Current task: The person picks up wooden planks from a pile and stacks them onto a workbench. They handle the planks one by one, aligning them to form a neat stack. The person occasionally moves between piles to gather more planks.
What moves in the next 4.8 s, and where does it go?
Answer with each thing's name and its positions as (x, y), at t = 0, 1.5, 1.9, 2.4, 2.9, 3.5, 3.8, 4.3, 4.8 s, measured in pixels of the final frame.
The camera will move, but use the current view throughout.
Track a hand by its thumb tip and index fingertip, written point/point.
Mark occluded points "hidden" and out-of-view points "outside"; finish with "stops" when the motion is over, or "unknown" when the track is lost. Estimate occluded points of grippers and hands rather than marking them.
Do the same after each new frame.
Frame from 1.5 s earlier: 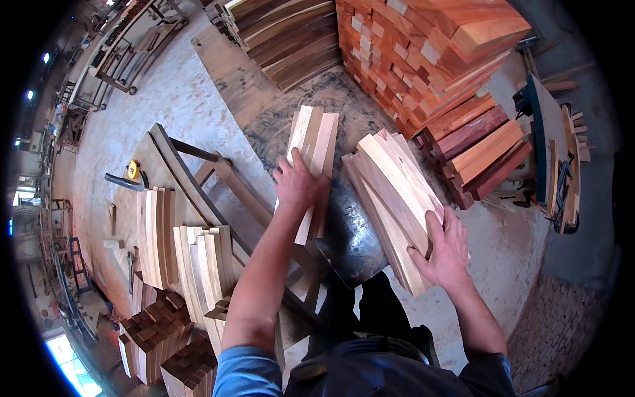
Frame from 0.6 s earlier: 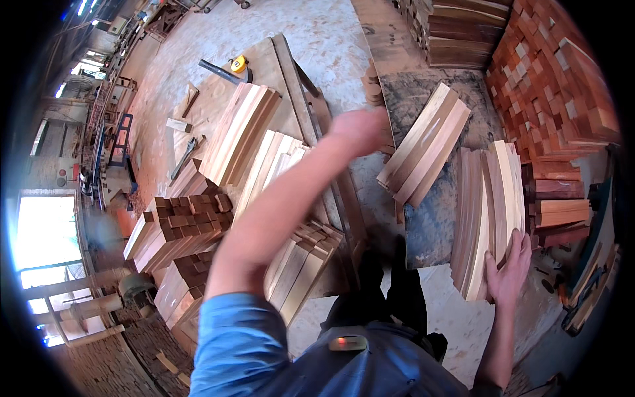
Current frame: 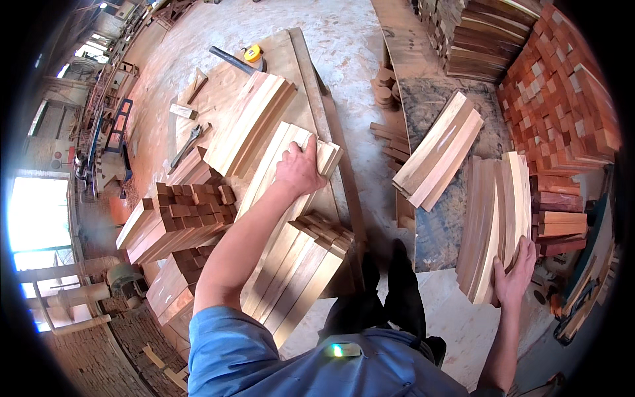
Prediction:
pale wooden plank: (290, 189) (424, 136) (430, 137) (429, 137) (429, 137) (429, 137) hidden hidden hidden
pair of pale wooden planks: hidden (284, 166) (284, 166) (284, 166) (282, 164) (373, 102) (428, 139) stops
left hand: (325, 182)/(310, 135) (425, 132)/(413, 117) (456, 166)/(452, 150) (453, 172)/(436, 130) (308, 182)/(278, 165) (371, 131)/(350, 119) (429, 151)/(414, 136) (425, 144)/(405, 112) (334, 173)/(322, 139)

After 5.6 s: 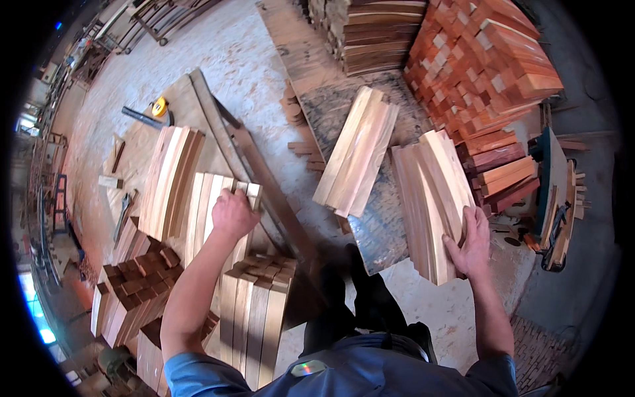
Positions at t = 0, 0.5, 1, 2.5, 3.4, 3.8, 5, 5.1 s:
small bunch of tan wooden planks: (230, 224) (229, 192) (284, 149) (379, 161) (373, 159) stops
bunch of cream wooden planks: hidden hidden hidden (210, 232) (210, 232) (210, 232) (218, 160) (248, 142)
left hand: (256, 212)/(239, 199) (236, 158)/(224, 133) (271, 98)/(255, 71) (356, 219)/(345, 207) (342, 171)/(328, 173) (337, 167)/(319, 160) (239, 185)/(203, 145) (268, 170)/(232, 127)
right hand: (451, 240)/(470, 207) (446, 241)/(466, 210) (441, 243)/(463, 209) (369, 176)/(364, 170) (375, 174)/(370, 170) (377, 168)/(379, 160) (379, 251)/(386, 231) (379, 252)/(386, 232)

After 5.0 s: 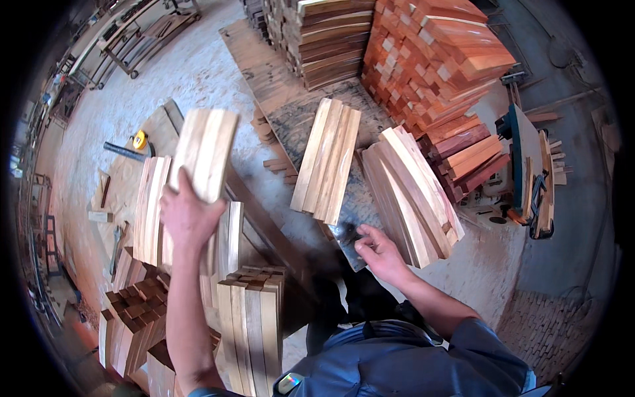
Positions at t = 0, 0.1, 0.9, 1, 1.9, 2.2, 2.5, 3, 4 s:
bunch of cream wooden planks: (198, 184) (223, 164) (323, 159) (327, 160) stops
left hand: (220, 204)/(183, 172) (243, 187)/(206, 152) (344, 172)/(314, 141) (351, 172)/(317, 140) (215, 306)/(221, 310) (224, 302)/(232, 300) (223, 300)/(232, 299) (222, 294)/(228, 295) (236, 256)/(207, 247)
right hand: (358, 246)/(361, 227) (358, 247)/(361, 228) (381, 258)/(381, 235) (381, 258)/(380, 236) (256, 226)/(252, 204) (227, 212)/(225, 191) (220, 212)/(221, 193) (221, 196)/(226, 179) (241, 211)/(243, 213)

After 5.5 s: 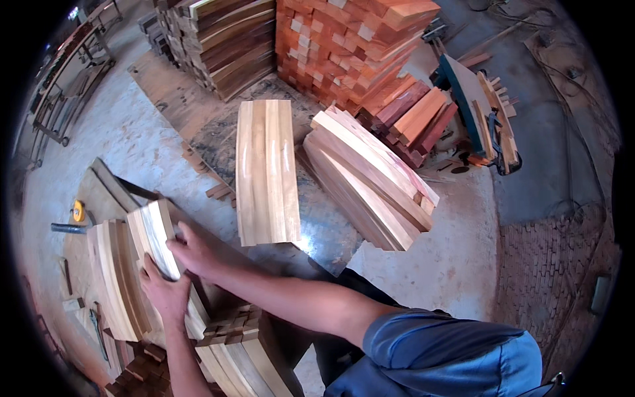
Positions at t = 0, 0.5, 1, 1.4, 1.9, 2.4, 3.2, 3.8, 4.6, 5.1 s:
bunch of pale planks with grey streak: (167, 260) (217, 183) (260, 166) stops
light tan wooden plank: (166, 312) (166, 312) (166, 312) (166, 312) (162, 291) (147, 250) (239, 148) (245, 160) stops
left hand: (183, 274)/(144, 254) (241, 183)/(193, 148) (286, 162)/(245, 133) (206, 193)/(165, 176) (190, 328)/(169, 329) (172, 296)/(155, 298) (255, 192)/(223, 190) (392, 215)/(373, 206) (397, 208)/(384, 201) (389, 218)/(384, 208)
right hand: (171, 243)/(178, 226) (345, 233)/(341, 188) (416, 203)/(417, 173) (395, 193)/(394, 157) (383, 194)/(388, 151) (376, 199)/(384, 156) (372, 205)/(378, 161) (402, 193)/(393, 180) (415, 190)/(398, 184) (412, 195)/(392, 189)

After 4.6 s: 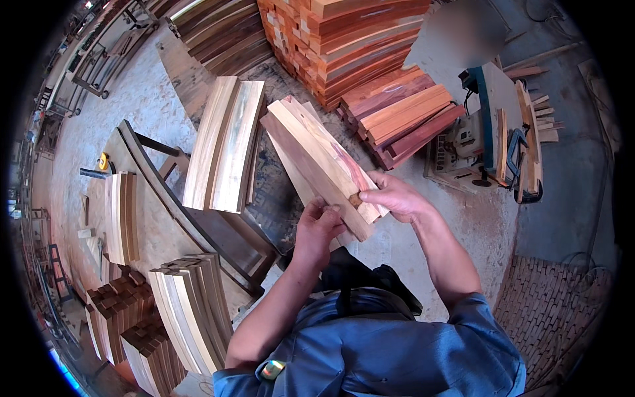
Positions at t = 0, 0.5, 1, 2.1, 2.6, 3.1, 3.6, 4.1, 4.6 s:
brown wooden plank: (316, 175) (308, 181) (304, 185) (297, 185) (289, 185) (279, 183) (252, 167) (230, 151) (226, 137)
pale plank with red streak: (337, 159) (337, 159) (336, 160) (330, 163) (327, 164) (317, 171) (269, 161) (248, 146) (243, 136)
left hand: (336, 209)/(333, 198) (325, 216)/(328, 205) (317, 220)/(326, 204) (309, 224)/(318, 203) (307, 207)/(308, 204) (293, 206)/(298, 194) (264, 188)/(271, 176) (255, 178)/(228, 181) (236, 157)/(218, 163)
right hand: (359, 195)/(352, 184) (356, 200)/(345, 188) (356, 198)/(341, 184) (347, 204)/(337, 193) (354, 197)/(359, 200) (339, 206)/(327, 191) (276, 217)/(285, 184) (242, 213)/(248, 182) (301, 184)/(308, 153)

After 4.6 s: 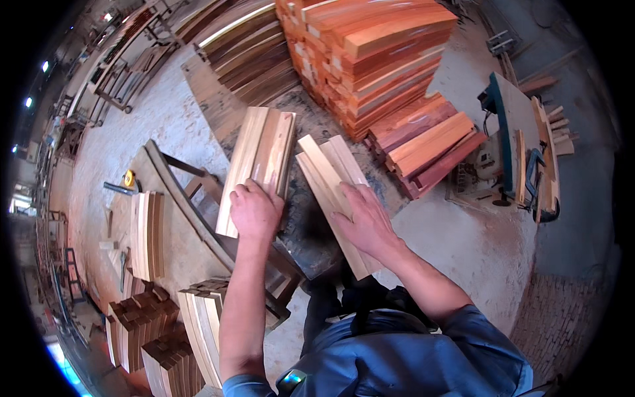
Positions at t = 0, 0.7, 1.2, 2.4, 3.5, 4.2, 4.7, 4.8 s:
pale plank with red streak: (278, 166) (278, 166) (278, 166) (286, 177) (276, 175) stops
left hand: (271, 186)/(253, 191) (268, 202)/(235, 166) (273, 191)/(241, 169) (249, 186)/(257, 185) (276, 287)/(251, 265) (295, 360)/(277, 343) (256, 384)/(233, 374) (250, 381)/(220, 372)
right hand: (335, 216)/(343, 186) (346, 212)/(349, 205) (304, 221)/(307, 204) (281, 176)/(289, 169) (280, 178)/(274, 187) (314, 295)/(317, 284) (312, 321)/(316, 309) (310, 321)/(314, 310)

